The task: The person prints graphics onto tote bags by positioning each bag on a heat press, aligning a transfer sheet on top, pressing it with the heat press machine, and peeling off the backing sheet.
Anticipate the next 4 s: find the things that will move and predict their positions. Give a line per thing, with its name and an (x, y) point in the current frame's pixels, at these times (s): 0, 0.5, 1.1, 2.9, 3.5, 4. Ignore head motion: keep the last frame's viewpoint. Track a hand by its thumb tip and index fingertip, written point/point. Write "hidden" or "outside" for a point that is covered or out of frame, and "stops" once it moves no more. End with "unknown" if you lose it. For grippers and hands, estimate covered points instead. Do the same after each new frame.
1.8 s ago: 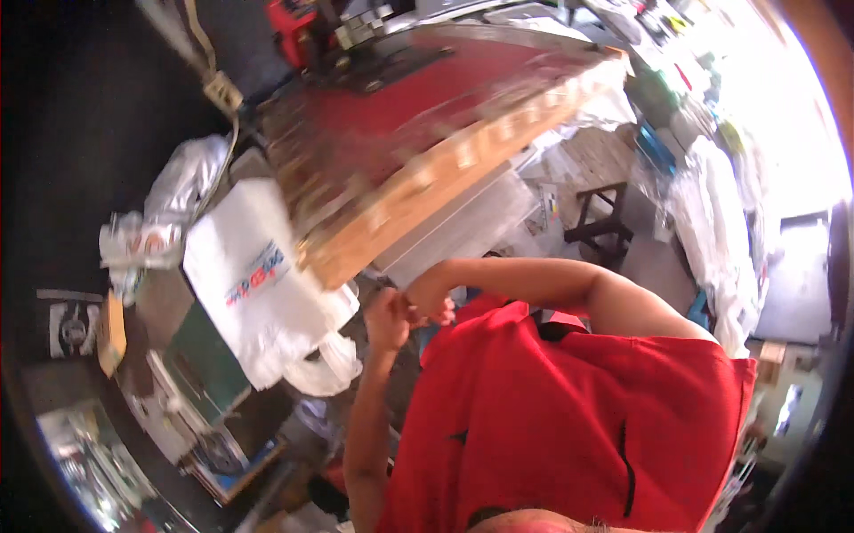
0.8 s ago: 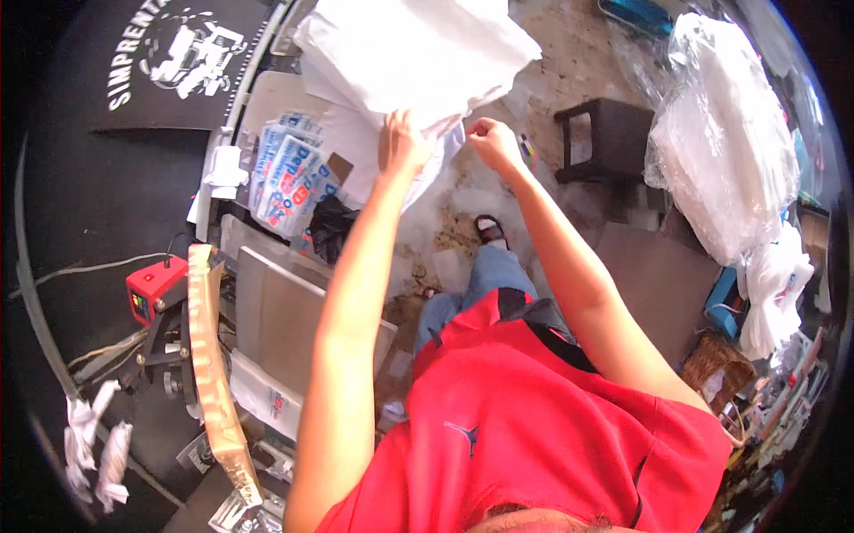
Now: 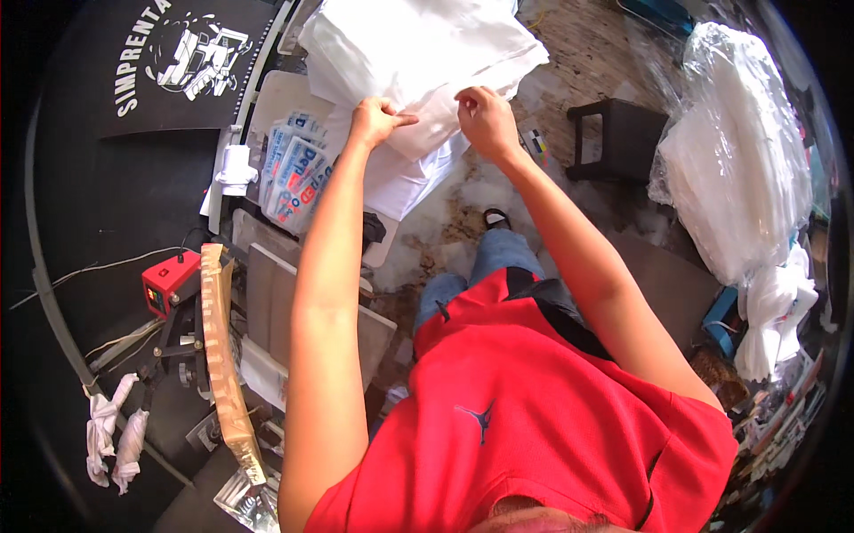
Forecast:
white tote bag: (430, 64) (426, 60) (450, 60) (321, 387) (325, 381) (329, 369)
left hand: (414, 119)/(387, 122) (392, 100)/(392, 90) (448, 154)/(453, 138) (373, 392)/(337, 385) (373, 392)/(345, 382) (370, 388)/(349, 382)
right hand: (461, 106)/(461, 101) (431, 134)/(437, 124) (489, 157)/(484, 156) (371, 337)/(342, 312) (423, 365)/(413, 365) (418, 346)/(414, 341)

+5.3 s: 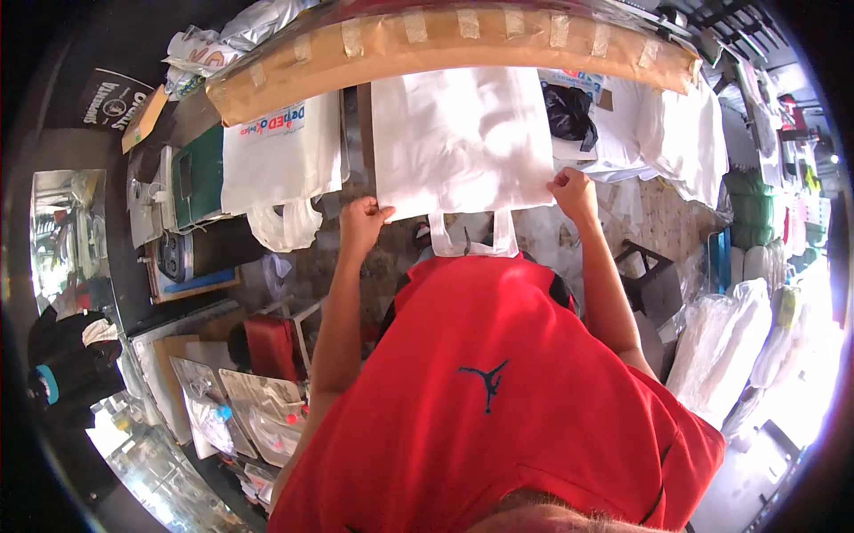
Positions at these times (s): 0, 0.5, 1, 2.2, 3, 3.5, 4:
white tote bag: (462, 141) (458, 140) (460, 141) (464, 140) (478, 137) (465, 164) (465, 137)
left hand: (391, 212)/(384, 209) (389, 212)/(384, 210) (389, 212)/(379, 205) (404, 198)/(391, 181) (476, 176)/(459, 102) (424, 192)/(401, 113) (439, 266)/(457, 200)
right hand: (549, 185)/(557, 185) (546, 184)/(555, 186) (540, 182)/(555, 187) (539, 184)/(553, 188) (507, 182)/(510, 151) unknown

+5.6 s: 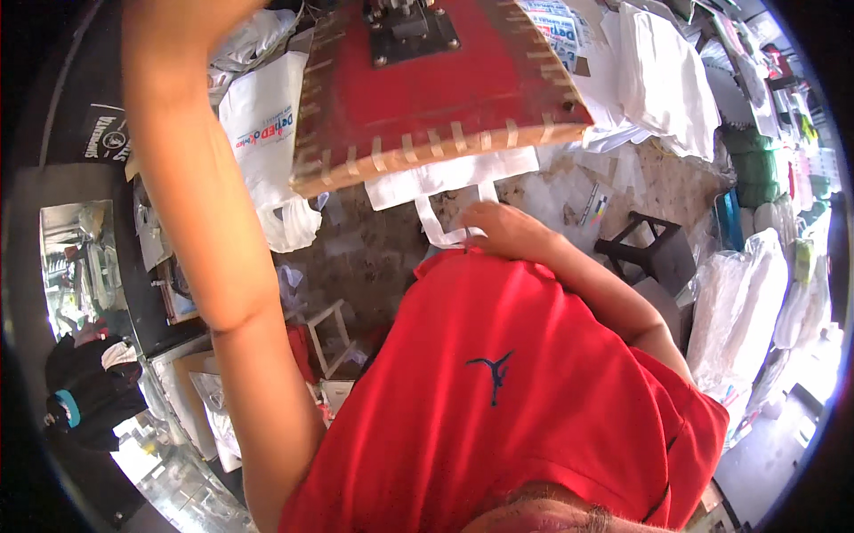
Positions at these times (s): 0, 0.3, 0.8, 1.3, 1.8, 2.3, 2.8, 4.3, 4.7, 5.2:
white tote bag: (451, 176) (451, 176) (451, 176) (451, 176) (451, 176) (451, 176) (451, 176) (451, 176) (426, 168) (431, 151)
red heat press lid with lever: (427, 73) (425, 92) (438, 79) (432, 85) (429, 60) (415, 71) (417, 71) (399, 4) stops
printed logo transfer sheet: (554, 33) (554, 33) (554, 33) (529, 38) (426, 13) (363, 78) (361, 89) (534, 200) (524, 185) (518, 186)
left hand: outside (465, 144)/(427, 154) (450, 154)/(432, 170) (440, 172)/(430, 178) (451, 177)/(442, 182) (458, 187)/(464, 175) (454, 155)/(439, 164) (395, 221)/(403, 233) (364, 184)/(356, 189) (370, 177)/(361, 182)
right hand: (474, 235)/(462, 219) (559, 218)/(555, 211) (560, 83)/(563, 85) (550, 72)/(548, 55) (495, 119)/(477, 98) (460, 163)/(436, 143) (455, 129)/(445, 122) (544, 199)/(538, 191) (538, 158)/(539, 156) (532, 158)/(533, 158)

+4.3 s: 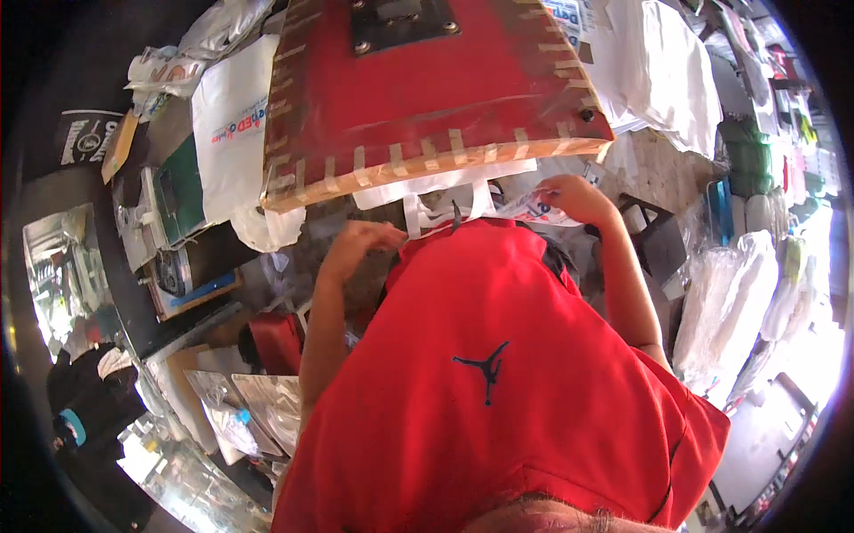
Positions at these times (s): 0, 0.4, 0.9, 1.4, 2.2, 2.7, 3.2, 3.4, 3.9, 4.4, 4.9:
white tote bag: (447, 181) (425, 180) (432, 158) (424, 119) stops
printed logo transfer sheet: (536, 207) (526, 186) (519, 187) (584, 189) (414, 66) stops
left hand: (386, 219)/(395, 229) (353, 177)/(344, 180) (359, 167)/(349, 172) (480, 217)/(493, 218) (435, 171)/(434, 151) (429, 138)/(421, 106) (445, 132)/(417, 88) (448, 133)/(418, 88) (451, 134)/(418, 89) (448, 118)/(423, 71) (448, 111)/(429, 73)
right hand: (545, 199)/(539, 189) (541, 154)/(541, 152) (534, 154)/(534, 152) (590, 167)/(591, 161) (458, 53)/(467, 52) (462, 61)/(477, 44) (468, 59)/(480, 54) (470, 59)/(481, 55) (447, 121)/(461, 83) stops

